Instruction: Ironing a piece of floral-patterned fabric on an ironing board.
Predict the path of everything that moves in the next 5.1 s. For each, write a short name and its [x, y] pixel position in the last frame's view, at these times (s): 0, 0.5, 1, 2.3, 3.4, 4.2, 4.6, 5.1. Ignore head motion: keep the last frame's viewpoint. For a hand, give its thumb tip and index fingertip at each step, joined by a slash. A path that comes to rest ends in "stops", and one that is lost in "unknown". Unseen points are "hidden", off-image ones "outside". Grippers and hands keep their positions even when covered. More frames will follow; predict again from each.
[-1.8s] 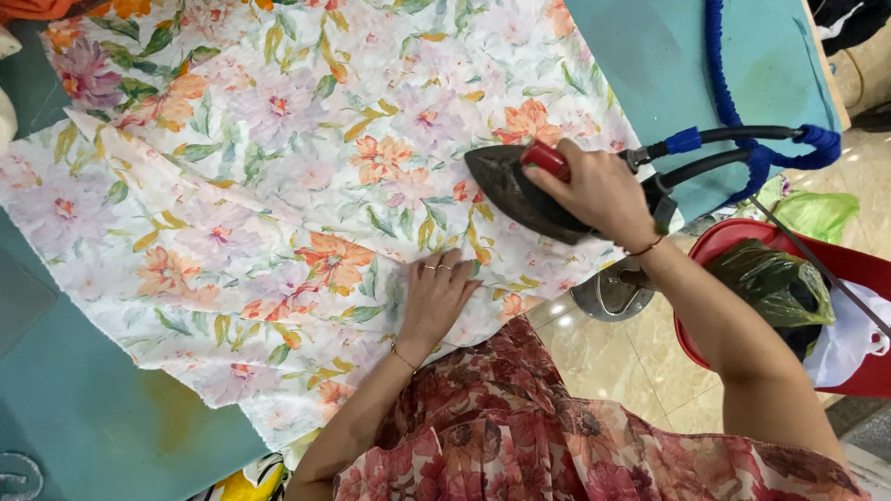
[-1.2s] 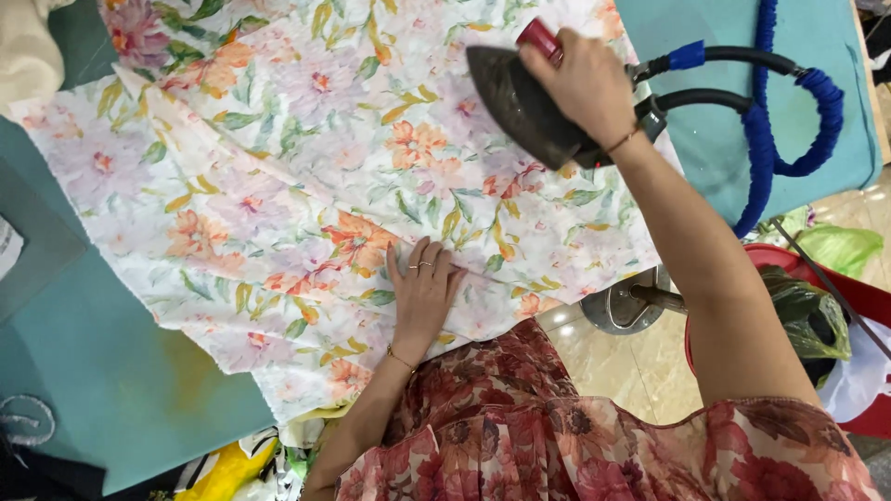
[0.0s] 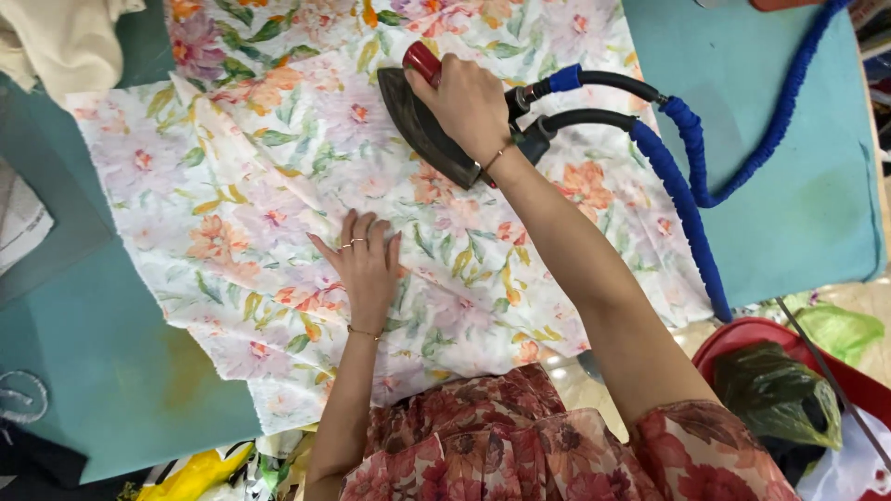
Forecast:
steam iron with red handle: [445, 122] [475, 64] [555, 46] [661, 244] [647, 201] [585, 283] [594, 199] [567, 229]
white floral fabric: [383, 202] [383, 202] [383, 202] [383, 202] [406, 237] [395, 220] [394, 211] [394, 211]
left hand: [397, 235]/[386, 226] [389, 229]/[378, 220] [389, 225]/[379, 217] [449, 270]/[434, 249] [477, 393]/[470, 388] [461, 322]/[444, 299] [461, 325]/[446, 303] [499, 313]/[487, 292]
right hand: [409, 73]/[448, 85] [444, 1]/[488, 21] outside [658, 201]/[687, 214] [631, 154]/[663, 153] [559, 260]/[591, 251] [574, 151]/[604, 157] [539, 193]/[566, 202]

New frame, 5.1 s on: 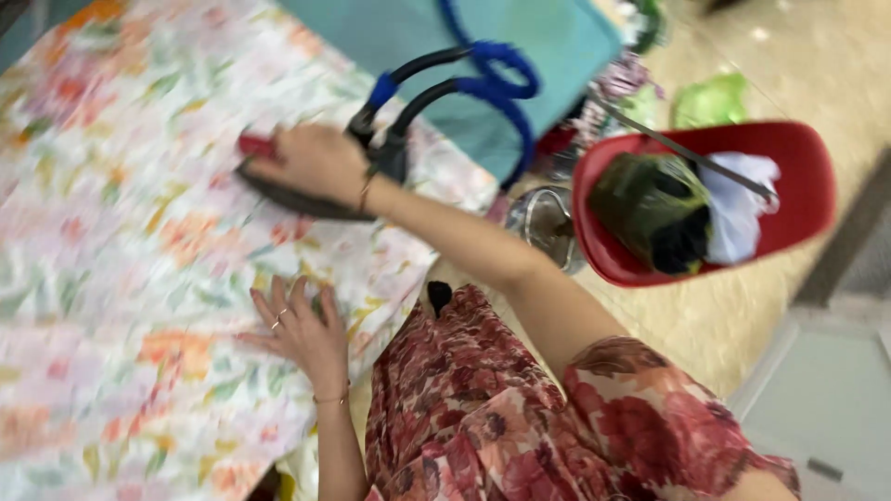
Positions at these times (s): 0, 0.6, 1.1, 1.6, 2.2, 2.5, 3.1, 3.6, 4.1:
steam iron with red handle: [313, 181] [335, 171] [333, 134] [358, 193] [334, 217] [258, 211] [154, 133] [154, 51] [195, 9]
left hand: [325, 291]/[300, 281] [321, 284]/[280, 264] [283, 289]/[239, 281] [269, 297]/[221, 298] [257, 301]/[203, 312] [236, 300]/[182, 306] [136, 253]/[79, 252] [121, 250]/[67, 249] [120, 250]/[68, 248]
right hand: [250, 169]/[296, 158] [274, 153]/[313, 146] [270, 102]/[312, 93] [313, 194]/[339, 157] [281, 216]/[306, 182] [187, 206]/[231, 180] [60, 108]/[123, 91] outside outside

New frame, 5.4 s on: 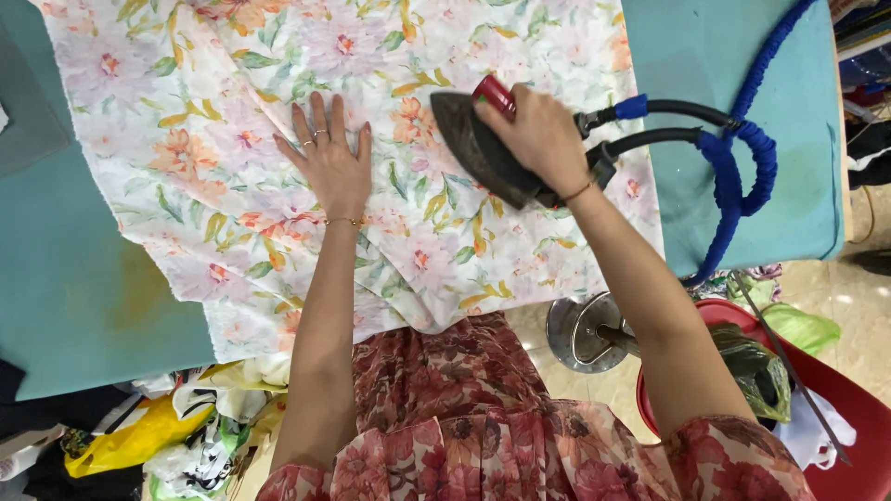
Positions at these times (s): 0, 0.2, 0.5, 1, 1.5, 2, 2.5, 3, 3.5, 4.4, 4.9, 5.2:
steam iron with red handle: [504, 146] [503, 196] [538, 233] [626, 168] [598, 202] [567, 191] [483, 214] [489, 109] [483, 148] [443, 60] [462, 112] [493, 159]
white floral fabric: [362, 153] [362, 153] [362, 153] [362, 153] [362, 153] [362, 153] [362, 153] [432, 173] [419, 168] stops
left hand: [366, 128]/[336, 98] [366, 131]/[336, 101] [369, 135]/[340, 106] [381, 138]/[357, 111] [402, 228]/[359, 201] [391, 232]/[355, 209] [388, 239]/[349, 217] [357, 240]/[347, 244] [371, 243]/[353, 238] [451, 230]/[423, 205] [446, 236]/[420, 210] [446, 226]/[410, 200]
right hand: [479, 108]/[516, 115] [478, 173]/[514, 173] [517, 219]/[547, 199] [622, 118]/[650, 131] [579, 168]/[612, 172] [547, 158]/[583, 157] [447, 194]/[486, 184] [457, 54]/[496, 62] [449, 111]/[490, 108] outside/[445, 4] [428, 64]/[470, 62] [459, 122]/[501, 118]

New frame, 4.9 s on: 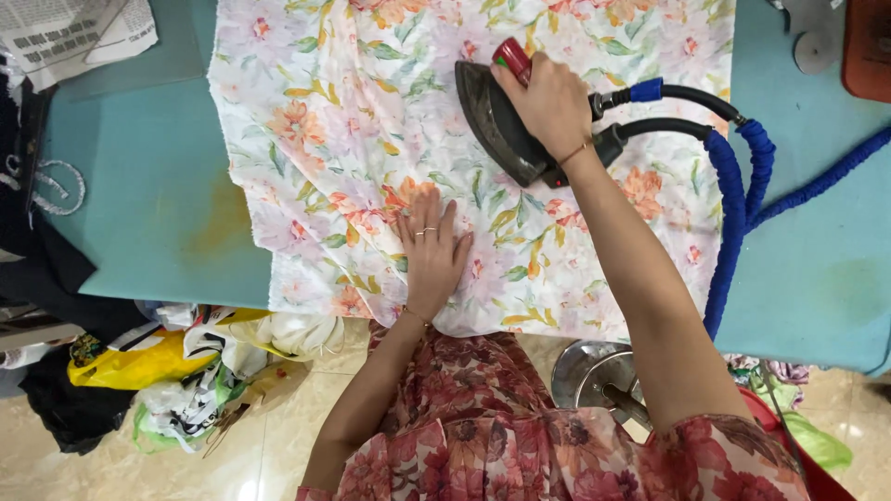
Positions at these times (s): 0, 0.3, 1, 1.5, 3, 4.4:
steam iron with red handle: [515, 122] [533, 173] [638, 235] [676, 165] [635, 266] [847, 321]
white floral fabric: [466, 153] [466, 153] [466, 153] [466, 153] [466, 153] [512, 182]
left hand: [468, 234]/[451, 203] [472, 223]/[446, 189] [545, 239]/[538, 206] [550, 244]/[542, 218] [516, 259]/[497, 223] [428, 263]/[390, 249]
right hand: [496, 69]/[534, 78] [511, 129]/[550, 136] [637, 195]/[668, 212] [687, 100]/[714, 124] [623, 240]/[653, 246] [826, 272]/[869, 259]

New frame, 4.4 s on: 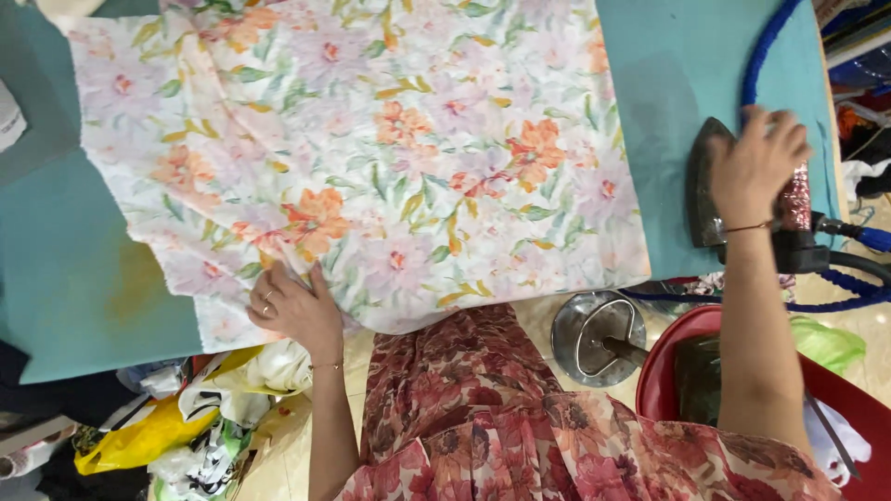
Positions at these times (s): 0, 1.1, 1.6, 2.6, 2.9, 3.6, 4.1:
steam iron with red handle: [752, 195] outside stops
white floral fabric: [369, 160] [370, 165] [369, 141] [369, 121] [368, 116] [360, 91] [376, 66]
left hand: [319, 263]/[274, 260] outside [276, 167]/[195, 140] unknown
right hand: [718, 153]/[749, 127] [565, 142]/[586, 139] [564, 166]/[582, 176] unknown

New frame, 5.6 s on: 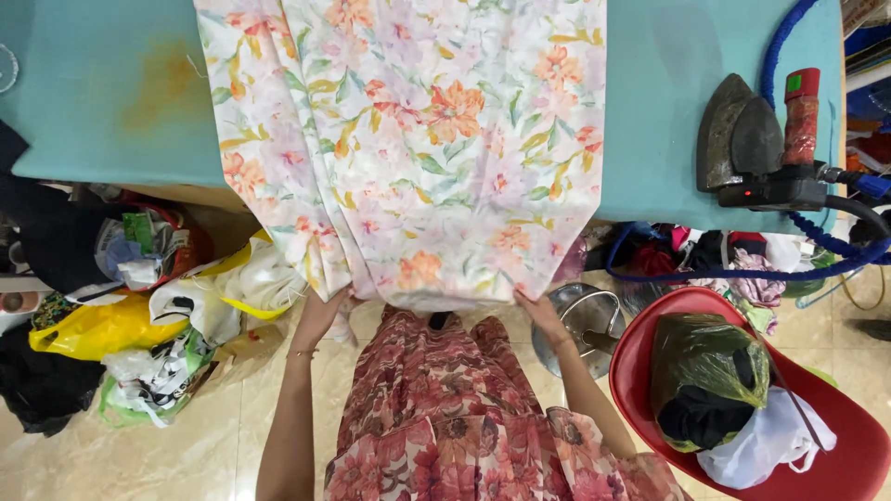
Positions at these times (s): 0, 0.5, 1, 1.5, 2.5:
white floral fabric: [411, 132] [396, 157] [425, 129] [466, 65] [427, 45]
left hand: [344, 288]/[337, 273] [315, 278]/[352, 274] [330, 229]/[356, 225] [372, 28]/[407, 32] [603, 95]/[650, 90]
right hand: [517, 293]/[519, 292] [539, 372]/[524, 359] [579, 284]/[559, 279] [715, 73]/[724, 49] [674, 239]/[669, 233]

